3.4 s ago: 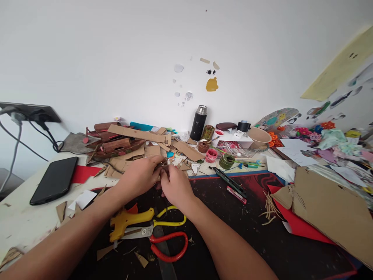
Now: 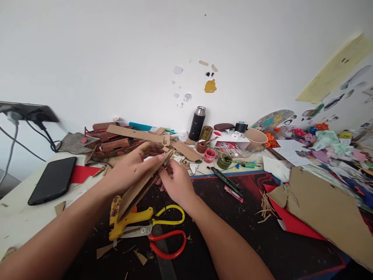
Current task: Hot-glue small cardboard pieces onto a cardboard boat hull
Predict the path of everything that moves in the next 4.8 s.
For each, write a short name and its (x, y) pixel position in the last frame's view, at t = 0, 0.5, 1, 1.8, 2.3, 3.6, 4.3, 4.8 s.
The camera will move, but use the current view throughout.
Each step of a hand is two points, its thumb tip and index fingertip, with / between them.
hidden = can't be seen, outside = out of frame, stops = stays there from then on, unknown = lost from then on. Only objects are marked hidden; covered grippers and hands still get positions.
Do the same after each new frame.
cardboard boat hull: (141, 189) (141, 188) (141, 187) (140, 177) (148, 177) (111, 156) (100, 156) (104, 161)
yellow hot glue gun: (121, 222) (121, 222) (121, 222) (121, 222) (121, 222) (119, 219) (148, 169) (165, 162)
left hand: (164, 156)/(165, 150) (158, 174)/(159, 155) unknown
right hand: (159, 168)/(159, 170) (158, 166)/(158, 170) (156, 163)/(163, 172) (156, 161)/(159, 171) (155, 163)/(158, 166) (125, 232)/(129, 212) (151, 169)/(153, 175) (169, 154)/(164, 171)

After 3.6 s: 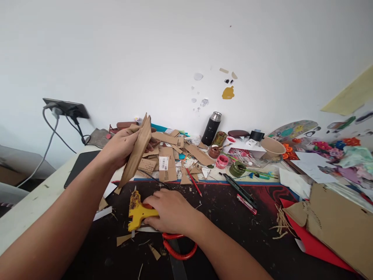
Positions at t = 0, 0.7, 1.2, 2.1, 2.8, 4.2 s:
cardboard boat hull: (136, 153) (128, 153) (131, 158) hidden (140, 169) (138, 169)
yellow hot glue gun: (138, 212) (166, 169) (183, 164) (195, 158) (192, 160) (190, 159)
left hand: (152, 134)/(155, 132) (146, 131)/(147, 129) (149, 134)/(155, 141) unknown
right hand: (141, 225)/(145, 207) (169, 169)/(169, 174) (186, 156)/(180, 172) (193, 156)/(186, 175) (190, 158)/(181, 173) (189, 159)/(183, 177)

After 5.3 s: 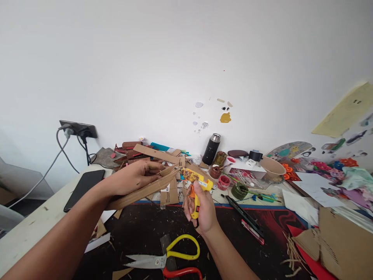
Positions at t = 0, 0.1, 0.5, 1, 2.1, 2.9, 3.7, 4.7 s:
cardboard boat hull: (143, 191) (143, 191) (143, 191) (143, 191) (144, 191) (143, 192) (140, 174) (148, 188)
yellow hot glue gun: (196, 180) (197, 181) (198, 180) (199, 179) (200, 179) (200, 179) (164, 207) (147, 231)
left hand: (161, 178)/(172, 176) (161, 178)/(172, 176) (161, 178)/(172, 175) (163, 179)/(172, 176) (162, 179)/(171, 177) (162, 180)/(171, 178) (155, 157)/(159, 154) (165, 167)/(168, 160)
right hand: (195, 179)/(187, 198) (196, 179)/(188, 200) (197, 179)/(188, 198) (197, 178)/(192, 201) (195, 178)/(192, 199) (197, 177)/(193, 202) (158, 212)/(164, 219) (141, 251)/(152, 229)

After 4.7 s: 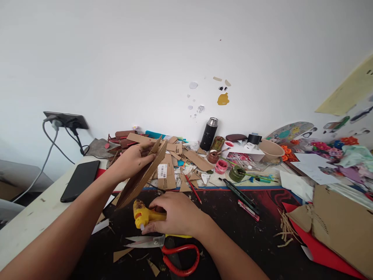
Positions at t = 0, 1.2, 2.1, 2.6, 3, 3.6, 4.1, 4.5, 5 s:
cardboard boat hull: (142, 176) (165, 194) (168, 195) (171, 201) (171, 200) (170, 201) stops
yellow hot glue gun: (143, 215) (161, 223) stops
left hand: (158, 154)/(162, 147) (181, 167)/(180, 160) (179, 168)/(177, 161) (180, 169)/(178, 161) (181, 167)/(177, 158) (181, 167)/(177, 159) (180, 168)/(178, 160) (181, 167)/(182, 161) (181, 168)/(181, 165)
right hand: (138, 234)/(150, 213) (175, 169)/(173, 169) (178, 168)/(180, 175) (179, 169)/(183, 178) (178, 168)/(181, 177) (181, 166)/(177, 171) (182, 166)/(180, 173) (182, 167)/(183, 176) (181, 167)/(182, 177)

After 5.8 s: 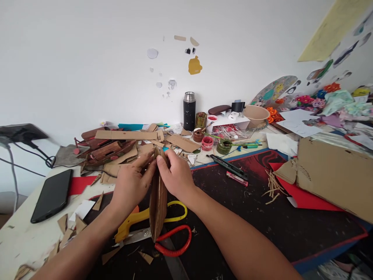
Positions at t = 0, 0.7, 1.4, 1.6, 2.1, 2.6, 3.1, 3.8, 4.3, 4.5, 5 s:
left hand: (156, 161)/(159, 153) (157, 163)/(159, 153) (160, 164)/(161, 152) (161, 163)/(161, 152) (161, 162)/(161, 153) (160, 162)/(164, 154) (161, 162)/(163, 157) stops

